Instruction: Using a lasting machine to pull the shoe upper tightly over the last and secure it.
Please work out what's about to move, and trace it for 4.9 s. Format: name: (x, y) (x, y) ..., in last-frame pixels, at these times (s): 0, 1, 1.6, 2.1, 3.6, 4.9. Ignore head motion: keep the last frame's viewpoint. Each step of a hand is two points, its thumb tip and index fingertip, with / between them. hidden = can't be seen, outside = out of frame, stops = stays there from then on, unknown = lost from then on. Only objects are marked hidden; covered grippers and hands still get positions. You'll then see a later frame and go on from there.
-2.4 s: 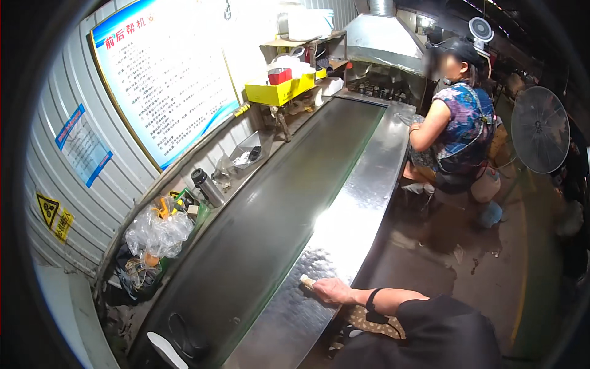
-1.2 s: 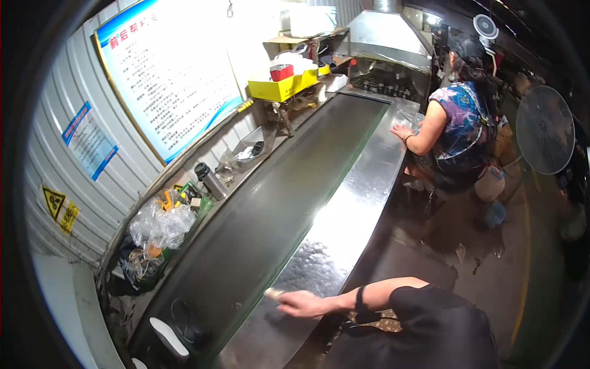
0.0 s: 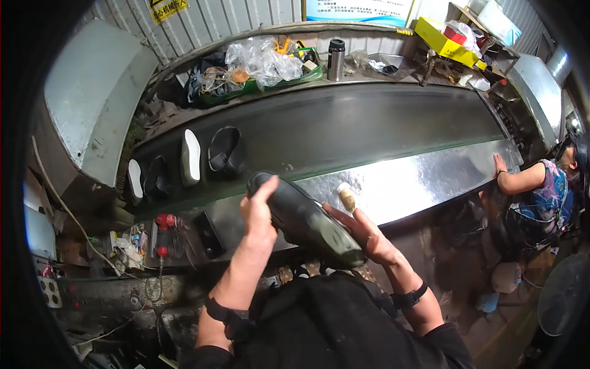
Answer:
black shoe on green last: (304, 220) (449, 167) (463, 163) hidden hidden hidden
black leather shoe upper: (226, 152) (226, 152) (226, 152) (323, 182) (311, 203) (302, 204)
green shoe last with white insole: (191, 157) (191, 157) (191, 157) hidden hidden (317, 216)
left hand: (277, 181)/(276, 180) (240, 245)/(241, 244) (270, 161)/(257, 141) (229, 156)/(220, 147) (283, 177)/(315, 189) (287, 180)/(277, 181)
right hand: (361, 236)/(337, 194) (456, 183)/(454, 185) (337, 180)/(333, 182) (336, 189)/(343, 190) (353, 238)/(360, 229) (321, 249)/(330, 224)

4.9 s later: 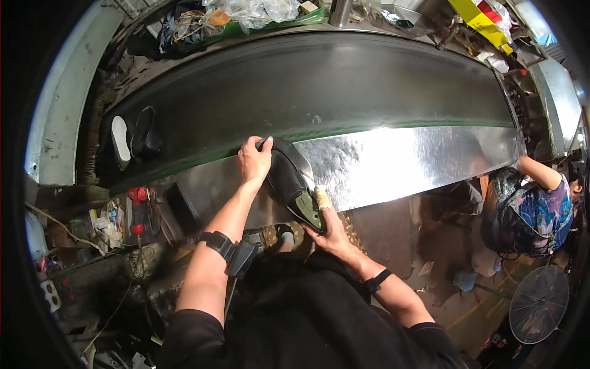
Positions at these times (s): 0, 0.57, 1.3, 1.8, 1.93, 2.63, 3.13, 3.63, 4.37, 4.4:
black leather shoe upper: (288, 177) (299, 204) (212, 329) outside outside outside outside outside stops
green shoe last with white insole: (307, 208) (329, 230) (257, 354) outside outside outside stops
left hand: (271, 142)/(259, 142) (288, 170)/(273, 170) (162, 311)/(162, 308) outside outside outside outside outside (263, 349)/(264, 347) (262, 348)/(263, 345)
right hand: (308, 227)/(320, 200) (324, 248)/(332, 217) (215, 311)/(208, 297) outside outside (159, 360)/(162, 357) (159, 360)/(156, 353) (153, 362)/(157, 350) (160, 299)/(165, 291) (163, 296)/(168, 289)

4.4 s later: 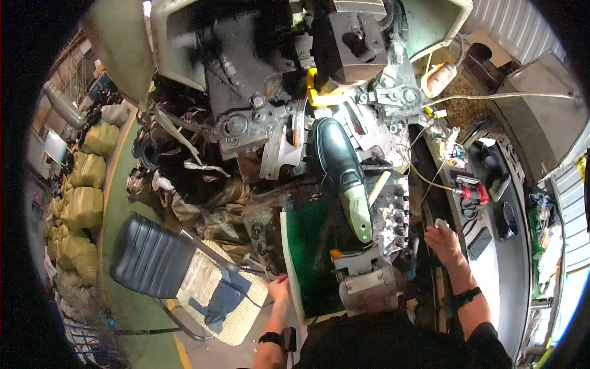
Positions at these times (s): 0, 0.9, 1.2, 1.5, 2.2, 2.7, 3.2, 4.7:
black leather shoe upper: (506, 220) (506, 220) (506, 220) (506, 220) (508, 321) (486, 360) (501, 347) (496, 300)
green shoe last with white insole: (500, 187) (500, 187) (500, 187) (500, 187) (504, 197) (507, 243) (501, 301) (478, 316)
left hand: (284, 278)/(284, 278) (319, 215)/(318, 204) (414, 254)/(400, 242) (435, 255)/(423, 246) (494, 210)/(495, 201) (505, 223)/(512, 216) (484, 303)/(493, 307) (494, 278)/(491, 274)
right hand: (442, 220)/(436, 221) (482, 273)/(479, 271) (493, 256)/(494, 257) (498, 239)/(500, 252) (487, 342)/(486, 340) outside/(462, 368) (478, 360)/(479, 353) (466, 315)/(480, 321)

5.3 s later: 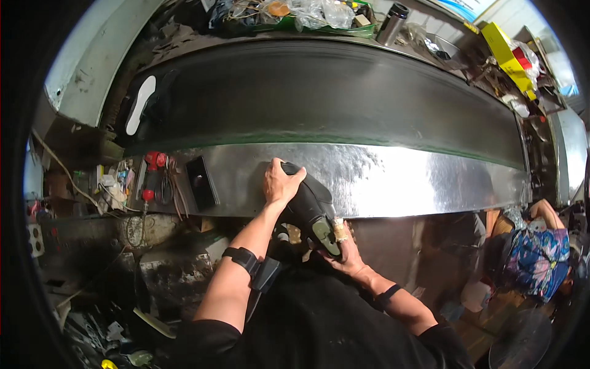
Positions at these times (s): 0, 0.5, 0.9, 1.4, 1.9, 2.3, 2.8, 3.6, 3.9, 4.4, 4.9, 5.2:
green shoe last with white insole: (138, 358) (138, 358) (138, 358) (137, 362) outside hidden hidden hidden hidden hidden hidden outside
black leather shoe upper: (306, 201) (284, 224) (195, 311) (162, 367) outside outside (134, 358) (137, 359) stops
green shoe last with white insole: (325, 236) (316, 263) (237, 335) outside outside outside (158, 368) stops
left hand: (304, 170)/(284, 163) (265, 184)/(254, 189) (155, 287)/(157, 283) (133, 343)/(131, 358) (178, 354)/(158, 356) outside/(153, 365) (149, 359)/(146, 352) (152, 354)/(152, 347) (150, 354)/(151, 345) (211, 327)/(206, 331) outside outside
right hand: (322, 253)/(333, 223) (312, 219)/(318, 199) (206, 282)/(201, 269) (165, 344)/(160, 336) (155, 349)/(150, 338) (143, 341)/(141, 339) (141, 330)/(139, 322) (140, 331)/(137, 317) (137, 333)/(137, 325) (134, 320)/(134, 314) outside/(157, 368) outside

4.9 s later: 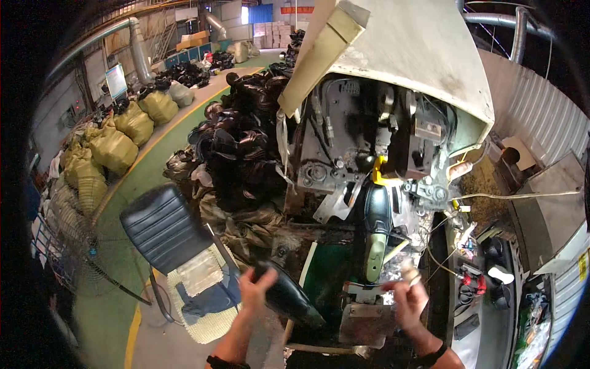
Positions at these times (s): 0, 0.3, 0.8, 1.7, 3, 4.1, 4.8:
black leather shoe upper: (289, 295) (314, 276) (472, 334) hidden hidden hidden hidden
green shoe last with white insole: hidden (347, 309) (447, 350) hidden hidden hidden hidden
black leather shoe upper: (377, 208) (377, 208) (377, 208) (377, 208) (377, 208) (382, 286) outside
green shoe last with white insole: (375, 256) (375, 256) (375, 256) (375, 256) (375, 256) (395, 334) outside
left hand: (274, 275)/(272, 268) (272, 234)/(287, 236) (412, 254)/(420, 256) (433, 356)/(428, 355) (277, 308)/(277, 299) (378, 281)/(369, 246) (453, 344)/(447, 343)
right hand: (392, 289)/(397, 272) (343, 332)/(364, 293) (418, 362)/(456, 332) unknown

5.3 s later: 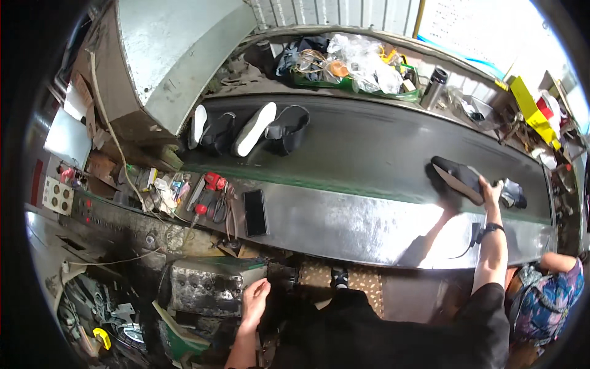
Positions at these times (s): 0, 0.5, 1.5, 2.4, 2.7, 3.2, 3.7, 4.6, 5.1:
black leather shoe upper: (458, 178) (475, 185) stops
green shoe last with white insole: (455, 184) (475, 186) stops
black leather shoe upper: (289, 129) (289, 129) (397, 222) (397, 219) (353, 231) (344, 225) (342, 243) (289, 264) (187, 321)
green shoe last with white insole: (255, 128) (255, 128) (273, 136) (342, 218) (347, 234) (353, 255) (354, 271) (297, 319) outside
left hand: (268, 283)/(266, 279) (292, 173)/(287, 159) (266, 165)/(257, 141) (362, 255)/(360, 255) (344, 183)/(354, 198) (337, 190)/(332, 190) (345, 215)/(327, 204) (238, 250)/(231, 254) (135, 354)/(137, 349)
right hand: (479, 176)/(487, 177) (373, 246)/(379, 225) (414, 257)/(418, 249) (426, 258)/(421, 246) (374, 281)/(377, 271) (342, 270)/(372, 249) (347, 287)/(362, 263) (279, 272)/(278, 254) (168, 342)/(167, 338)

